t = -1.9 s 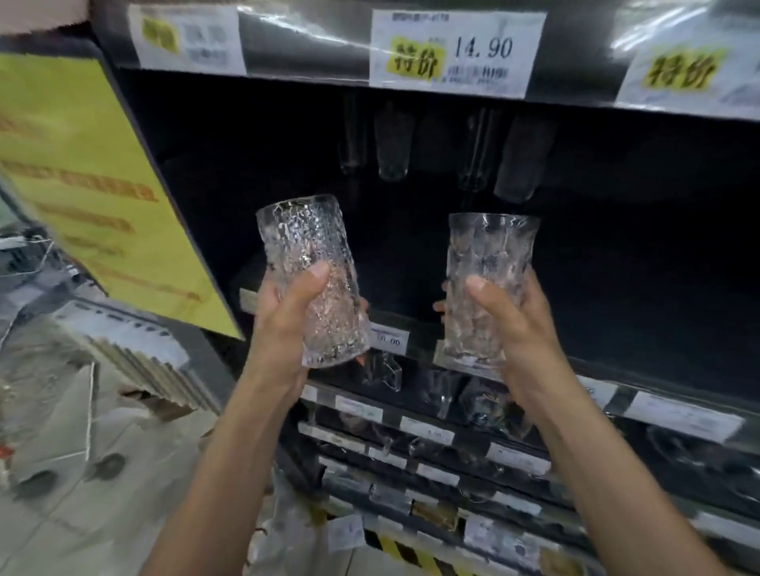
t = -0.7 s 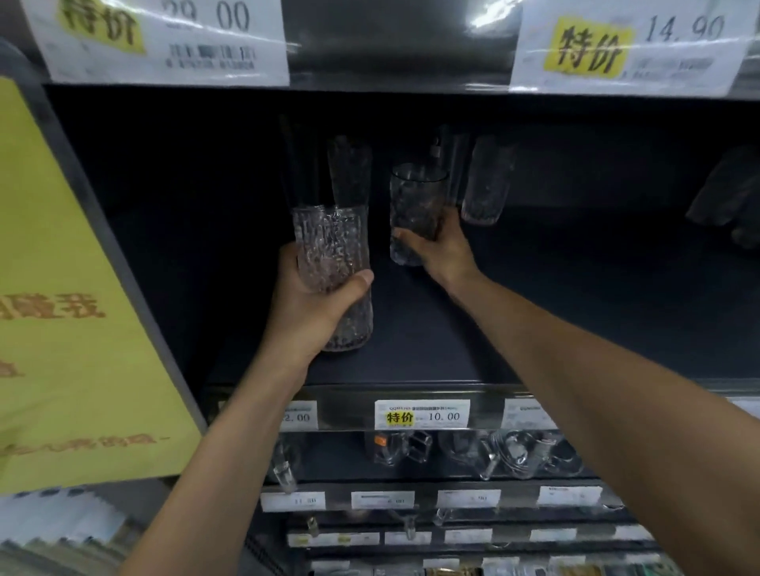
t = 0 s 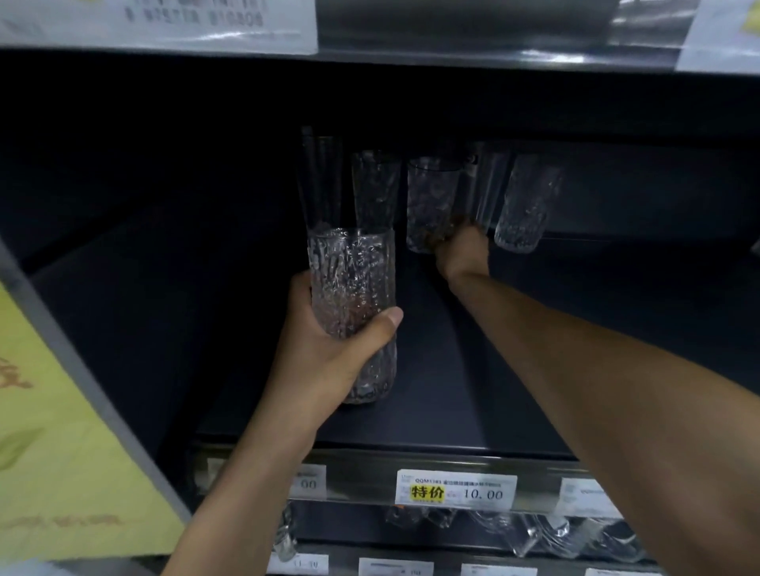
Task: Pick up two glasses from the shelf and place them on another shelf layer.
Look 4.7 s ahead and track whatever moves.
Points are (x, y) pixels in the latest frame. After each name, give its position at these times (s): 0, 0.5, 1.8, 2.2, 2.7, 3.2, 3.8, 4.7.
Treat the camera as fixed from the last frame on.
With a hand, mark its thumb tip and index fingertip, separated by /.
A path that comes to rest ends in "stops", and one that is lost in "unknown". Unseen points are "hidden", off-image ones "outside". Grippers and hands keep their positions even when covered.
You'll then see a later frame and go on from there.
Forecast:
bark-textured tall glass: (354, 315) (356, 310) (359, 319) (382, 325) (464, 337) (664, 319) (630, 252) (603, 233)
left hand: (396, 313)/(351, 269) (399, 319)/(355, 274) (399, 317)/(357, 274) (409, 331)/(365, 283) (440, 356)/(380, 283) (559, 337)/(517, 271) (573, 267)/(542, 243) (552, 246)/(537, 231)
right hand: (432, 237)/(445, 229) (434, 232)/(448, 230) (430, 226)/(441, 242) (434, 233)/(439, 245) (542, 307)/(535, 292) (618, 331)/(605, 300) stops

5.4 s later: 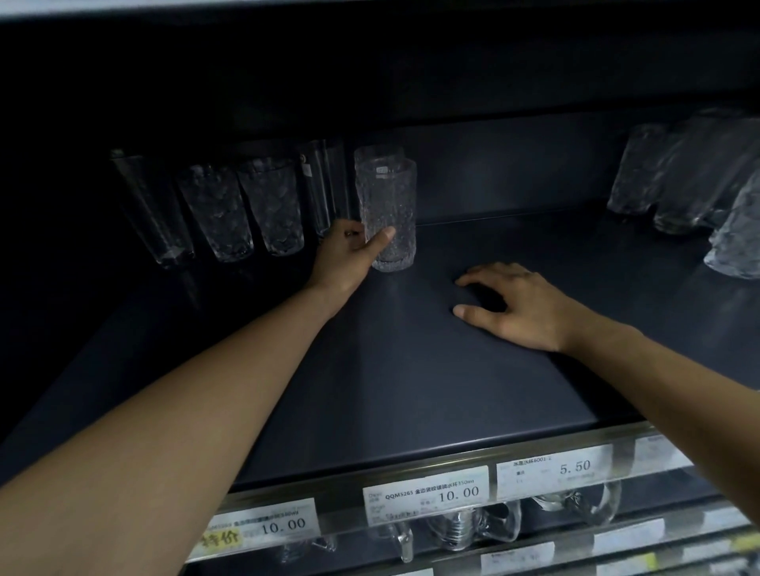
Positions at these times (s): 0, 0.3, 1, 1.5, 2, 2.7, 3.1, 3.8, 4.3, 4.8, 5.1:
left hand: (390, 232)/(368, 231) (391, 229)/(369, 231) (383, 246)/(362, 238) (361, 350)/(363, 338) (665, 545)/(703, 521) outside outside outside outside outside outside
right hand: (455, 308)/(454, 277) (455, 308)/(453, 278) (458, 306)/(454, 278) (486, 338)/(484, 315) unknown

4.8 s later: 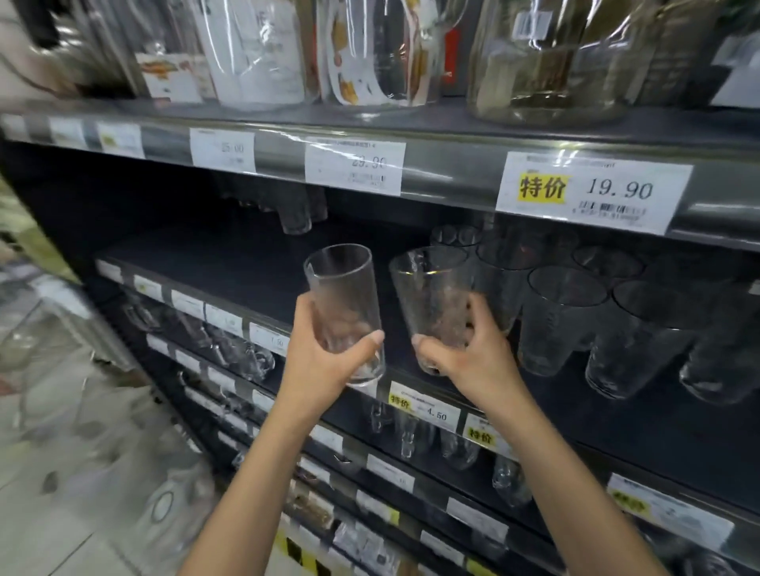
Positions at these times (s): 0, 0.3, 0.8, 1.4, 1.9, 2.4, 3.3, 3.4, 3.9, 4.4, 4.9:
smooth clear glass with sticker: (347, 315) (247, 377) (39, 435) outside (72, 266) (112, 239) (142, 227) (153, 231) (183, 231) (212, 219) (241, 204)
gold-rimmed hammered glass: (435, 309) (363, 351) (193, 376) (94, 312) (151, 253) (176, 241) (179, 240) (189, 243) (208, 246) (243, 238) (299, 220)
left hand: (380, 332)/(347, 296) (275, 377)/(249, 338) (55, 421)/(55, 388) outside/(13, 320) (70, 254)/(96, 258) (101, 220)/(141, 239) (132, 223)/(156, 217) (152, 233)/(161, 219) (183, 244)/(185, 218) (211, 231)/(214, 215) (245, 213)/(241, 205)
right hand: (411, 335)/(436, 300) (349, 360)/(343, 342) (161, 380)/(182, 368) (57, 304)/(108, 309) (128, 240)/(162, 256) (156, 229)/(189, 239) (161, 231)/(198, 231) (179, 237)/(201, 231) (192, 248)/(224, 235) (225, 248)/(258, 231) (281, 225)/(316, 225)

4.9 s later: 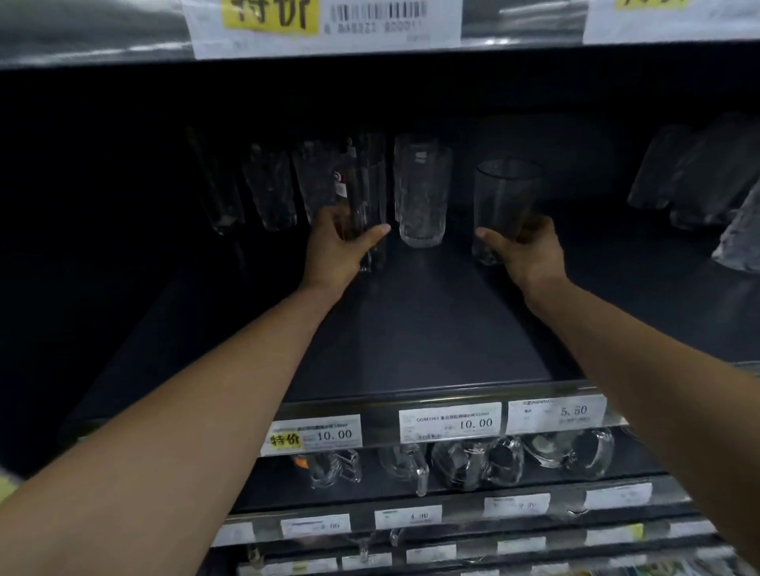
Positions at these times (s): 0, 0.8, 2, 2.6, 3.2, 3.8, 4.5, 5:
smooth clear glass with sticker: (361, 214) (367, 194) (371, 189) (372, 189) (371, 191) (373, 191) (378, 187) (371, 182)
gold-rimmed hammered glass: (502, 211) (468, 183) (464, 178) stops
left hand: (385, 225)/(354, 216) (380, 210)/(355, 203) (376, 212)/(359, 202) (376, 213)/(360, 203) (374, 214)/(359, 204) (374, 215)/(360, 205) (374, 217)/(363, 208) (364, 254)/(356, 240)
right hand: (478, 227)/(515, 216) (456, 218)/(489, 196) (458, 211)/(469, 209) (457, 208)/(470, 216) (458, 209)/(471, 217) (459, 209)/(472, 219) (467, 211)/(478, 217) (477, 247)/(476, 240)

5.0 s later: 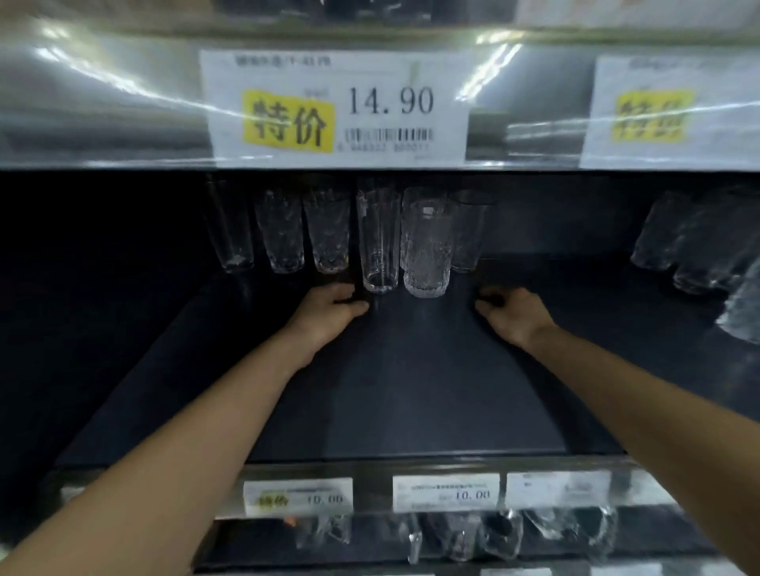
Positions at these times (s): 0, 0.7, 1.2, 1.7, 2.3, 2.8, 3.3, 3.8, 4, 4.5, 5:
gold-rimmed hammered glass: hidden outside outside outside outside outside outside outside outside hidden (519, 554)
gold-rimmed hammered glass: hidden outside outside outside outside outside outside outside outside outside (680, 435)
left hand: (367, 303)/(360, 288) (588, 452)/(601, 436) outside outside outside outside outside outside unknown
right hand: (480, 301)/(479, 292) outside unknown

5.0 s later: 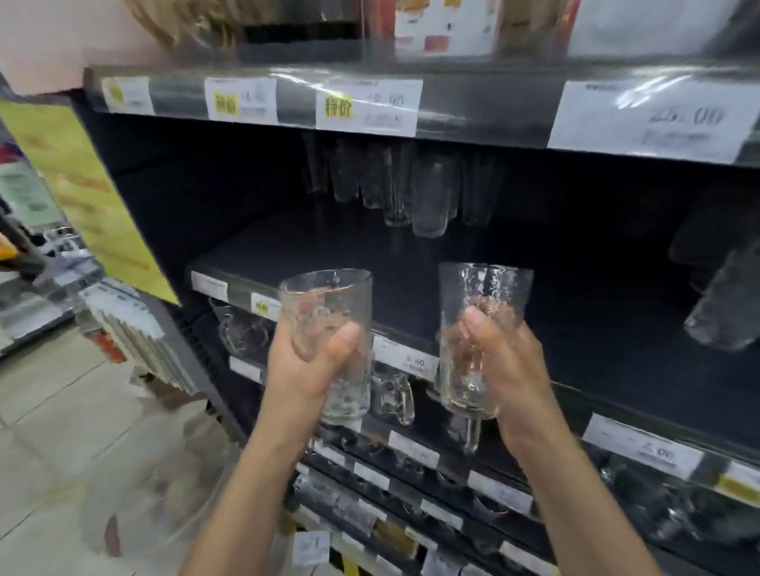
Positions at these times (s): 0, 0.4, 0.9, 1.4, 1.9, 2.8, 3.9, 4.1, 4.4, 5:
gold-rimmed hammered glass: (331, 344) (420, 263) (453, 247) (465, 229) (475, 219) (478, 212) stops
gold-rimmed hammered glass: (480, 340) (533, 287) (545, 268) (548, 237) (551, 216) (546, 202) (544, 200) stops
left hand: (361, 330)/(334, 302) (442, 247)/(420, 230) (460, 258)/(441, 221) (457, 239)/(448, 225) (466, 239)/(446, 218) (466, 226)/(453, 225) (469, 224)/(455, 235) stops
right hand: (459, 307)/(453, 307) (495, 271)/(531, 252) (499, 268)/(540, 246) (501, 256)/(545, 238) (506, 240)/(548, 226) (511, 229)/(534, 230) (516, 227)/(534, 232) stops

